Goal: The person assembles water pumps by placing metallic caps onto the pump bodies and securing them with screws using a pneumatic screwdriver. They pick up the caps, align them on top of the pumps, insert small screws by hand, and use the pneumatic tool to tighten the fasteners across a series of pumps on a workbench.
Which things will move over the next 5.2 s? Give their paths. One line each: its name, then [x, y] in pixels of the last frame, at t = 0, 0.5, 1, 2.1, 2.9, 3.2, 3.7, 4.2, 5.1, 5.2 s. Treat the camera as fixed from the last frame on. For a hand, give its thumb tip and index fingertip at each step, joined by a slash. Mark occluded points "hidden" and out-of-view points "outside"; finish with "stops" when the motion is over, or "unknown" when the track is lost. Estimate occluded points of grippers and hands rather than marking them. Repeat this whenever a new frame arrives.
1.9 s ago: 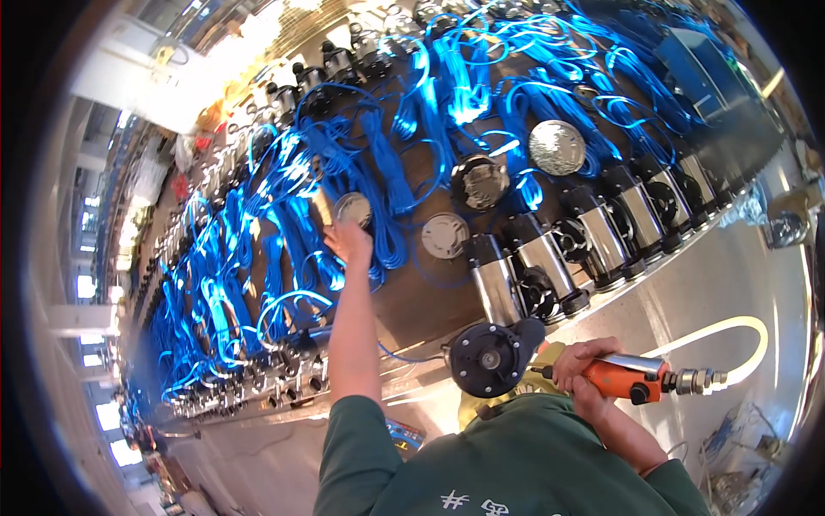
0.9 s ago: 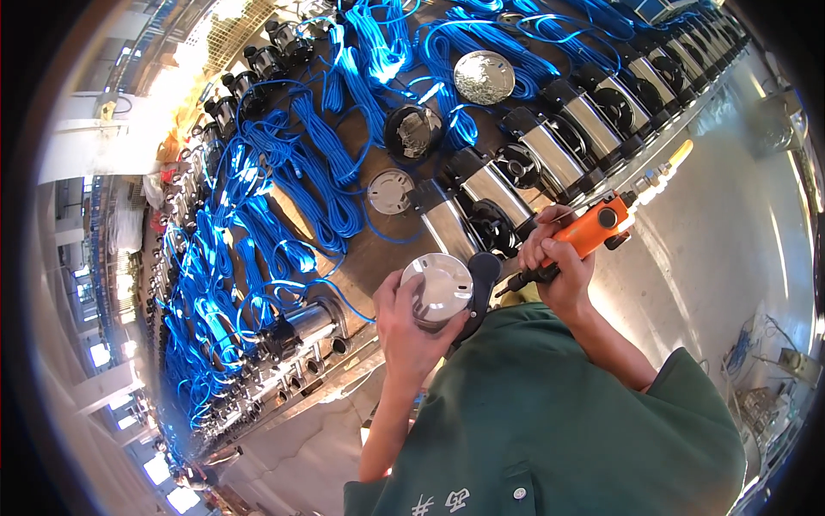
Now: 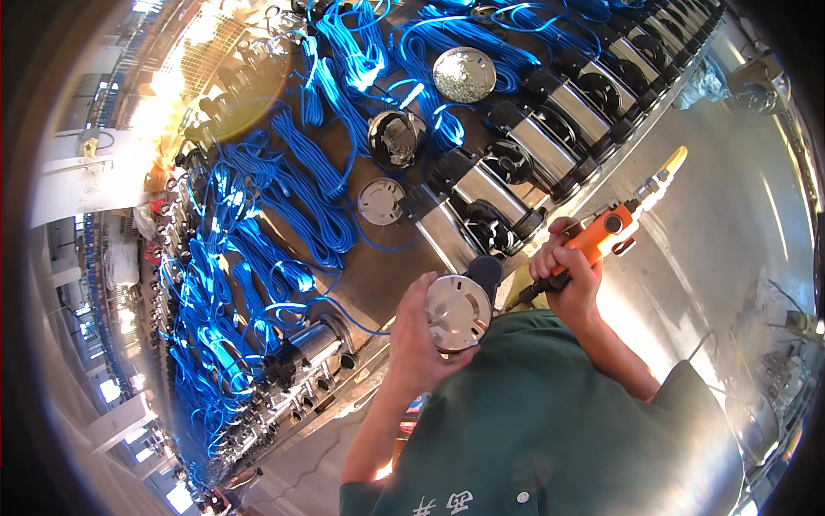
orange pneumatic screwdriver: [594, 239] [630, 241] [648, 242] [640, 236] [659, 231] [635, 249] [580, 234] [552, 227] [525, 235] [522, 236]
few small cap screws: hidden hidden hidden hidden [430, 244] [430, 264] [453, 272] hidden hidden hidden
left hand: [473, 345]/[425, 276] [398, 145]/[395, 141] [381, 139]/[385, 138] [395, 147]/[390, 146] [412, 234]/[430, 239] [410, 260]/[430, 255] [441, 265]/[449, 268] [482, 342]/[414, 292] stops
right hand: [563, 249]/[553, 226] [597, 248]/[593, 228] [619, 241]/[614, 225] [606, 241]/[601, 219] [598, 229]/[585, 176] [573, 250]/[564, 190] [510, 247]/[515, 212] [494, 249]/[493, 218] [468, 263]/[464, 232] [465, 264]/[459, 233]

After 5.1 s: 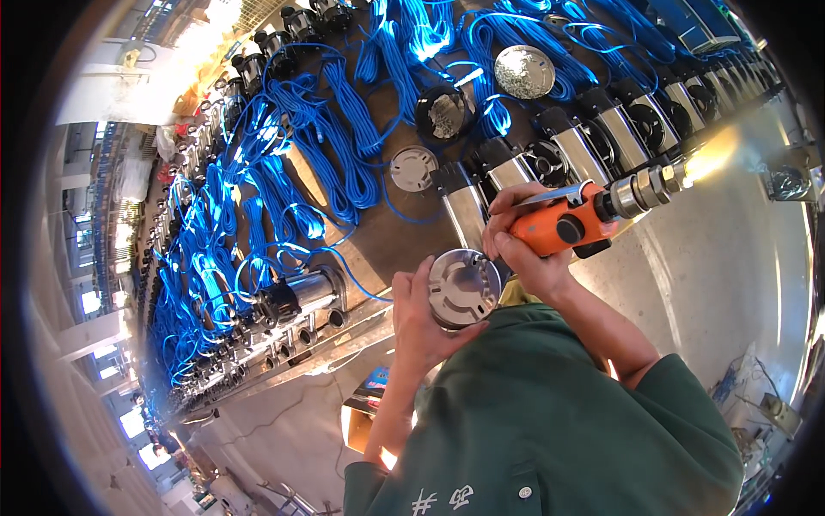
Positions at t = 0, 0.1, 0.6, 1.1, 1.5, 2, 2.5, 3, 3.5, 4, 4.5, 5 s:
orange pneumatic screwdriver: [557, 224] [554, 224] [542, 230] [553, 227] [555, 237] [545, 238] [559, 235] [552, 268] [558, 265] [520, 253] [495, 254] [559, 254]
few small cap screws: hidden hidden hidden hidden hidden hidden hidden [397, 300] [427, 297] [429, 294] [431, 291] [433, 288]
left hand: [479, 322]/[434, 260] [478, 322]/[434, 258] [485, 315]/[434, 257] [477, 317]/[433, 256] [476, 318]/[433, 255] [474, 318]/[433, 254] [437, 309]/[400, 269] [387, 300]/[401, 287] [410, 292]/[428, 294] [375, 280]/[390, 282] [400, 292]/[408, 284] [418, 292]/[427, 288]
right hand: [496, 238]/[500, 207] [493, 238]/[496, 206] [480, 243]/[488, 232] [489, 235]/[485, 203] [489, 244]/[489, 209] [485, 248]/[489, 216] [491, 242]/[492, 202] [482, 279]/[486, 228] [484, 280]/[492, 232] [458, 268]/[456, 237] [444, 274]/[437, 239] [494, 271]/[488, 220]

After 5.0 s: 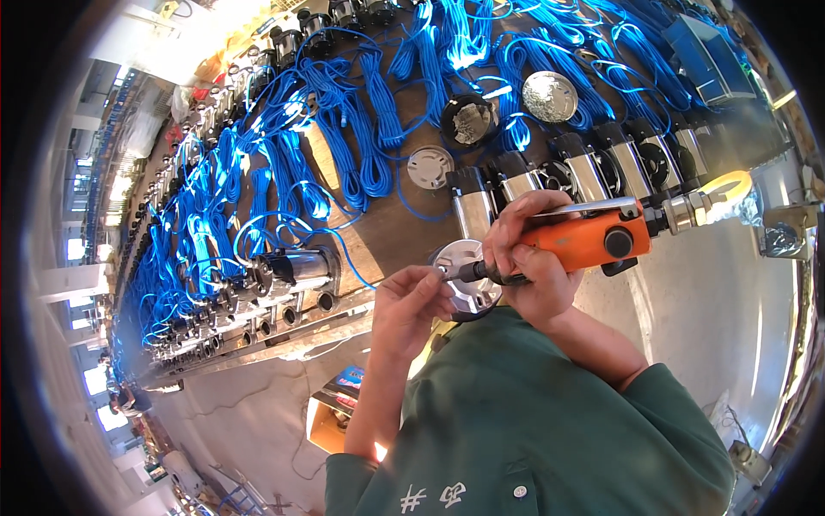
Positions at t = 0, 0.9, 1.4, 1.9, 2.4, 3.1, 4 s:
orange pneumatic screwdriver: [580, 240] [612, 263] [562, 291] [620, 165] [607, 173] stops
slotted metal pump cap: [467, 276] [467, 276] [466, 277] [475, 273] [420, 273] hidden hidden
steel and black water pump: [467, 281] [467, 281] [467, 280] [489, 274] [437, 267] [334, 250] [330, 246]
steel and black water pump: [473, 205] [473, 205] [473, 205] [473, 205] [473, 205] [473, 205] [459, 222]
few small cap screws: [442, 273] [479, 306] hidden hidden hidden hidden hidden
left hand: [428, 275]/[435, 274] [480, 306]/[480, 301] [480, 326]/[465, 280] [501, 304]/[488, 243] [452, 304]/[433, 240] [373, 320]/[368, 317] [436, 187]/[455, 193]
right hand: [518, 251]/[520, 204] [563, 277]/[567, 234] [500, 297]/[511, 281] [597, 163]/[596, 158] [532, 224]/[527, 239] [339, 270]/[336, 219] [475, 235]/[479, 226]

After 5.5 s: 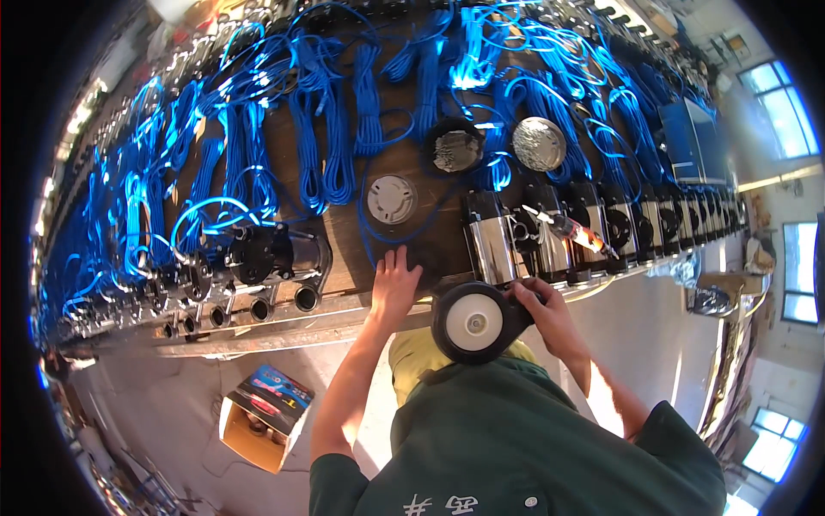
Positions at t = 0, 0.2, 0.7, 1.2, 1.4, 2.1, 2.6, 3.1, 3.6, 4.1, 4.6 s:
black plastic pump cover: [419, 270] [407, 274] [424, 332] [491, 323] [486, 322] [484, 322] stops
left hand: [409, 285]/[415, 269] [411, 290]/[402, 273] [434, 363]/[424, 336] [497, 350]/[474, 308] [501, 345]/[473, 308] [509, 356]/[465, 306] [478, 264]/[477, 250] [431, 311]/[432, 304] [494, 192]/[514, 205] [511, 212]/[539, 217] [528, 144]/[519, 152]
right hand: [520, 287]/[514, 288] [580, 300]/[571, 294] [612, 330]/[626, 312] [533, 311]/[539, 282] [527, 311]/[529, 288] [537, 293]/[530, 277] [526, 156]/[523, 142] [533, 143]/[534, 138] [537, 169]/[533, 162] [563, 215]/[554, 221] [577, 210]/[562, 215]

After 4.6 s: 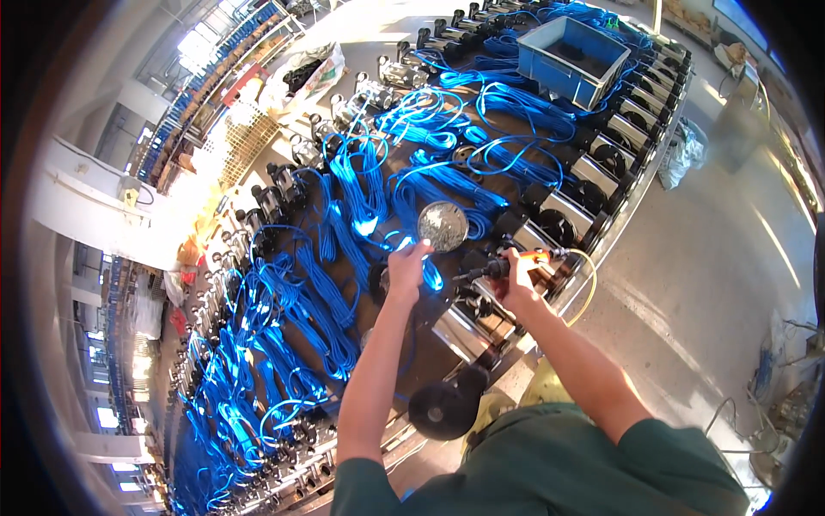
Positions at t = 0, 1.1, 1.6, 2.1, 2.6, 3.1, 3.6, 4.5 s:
orange pneumatic screwdriver: [520, 263] [558, 338] [413, 428] [424, 413] [450, 391] [432, 373] [424, 382] [437, 401]
handful of silver screws: hidden [375, 339] [393, 416] [395, 417] [420, 389] [394, 431] hidden hidden
left hand: [420, 247]/[421, 256] [370, 335]/[380, 349] [379, 419]/[389, 428] [382, 417]/[390, 431] [412, 395]/[421, 384] [411, 418]/[408, 421] [442, 422]/[442, 428] [414, 431]/[418, 427]
right hand: [505, 250]/[496, 264] [510, 354]/[512, 274] [390, 425]/[373, 385] [406, 415]/[385, 376] [424, 394]/[408, 357] [413, 383]/[394, 360] [412, 392]/[396, 381] [421, 408]/[395, 386]

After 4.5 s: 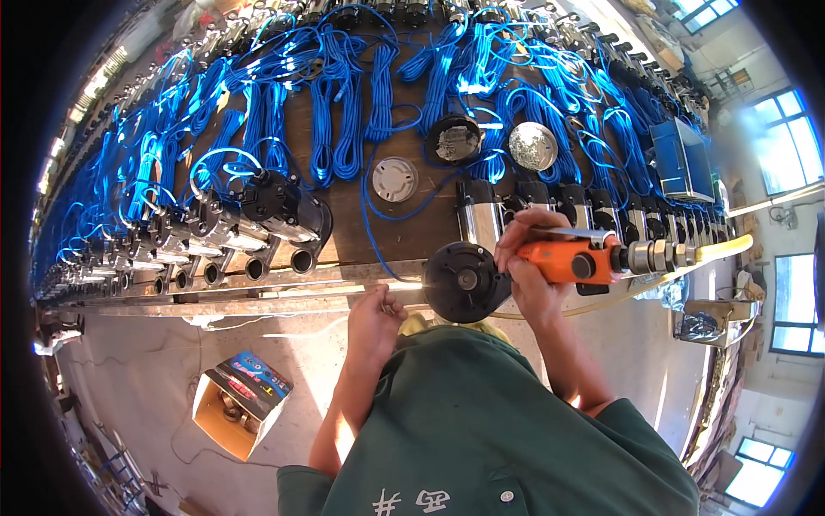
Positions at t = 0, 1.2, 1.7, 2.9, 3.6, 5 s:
orange pneumatic screwdriver: [567, 261] [561, 305] [534, 311] [553, 306] [553, 277] [612, 261]
handful of silver screws: hidden [440, 305] hidden [434, 304] [442, 291] [461, 251]
left hand: [384, 289]/[389, 287] [426, 287]/[445, 303] [415, 304]/[416, 289] [416, 294]/[431, 297] [432, 280]/[444, 292] [449, 247]/[464, 257]
right hand: [513, 258]/[521, 214] [494, 307]/[511, 271] [481, 310]/[485, 287] [481, 299]/[501, 266] [500, 288]/[504, 238] [563, 262]/[574, 205]

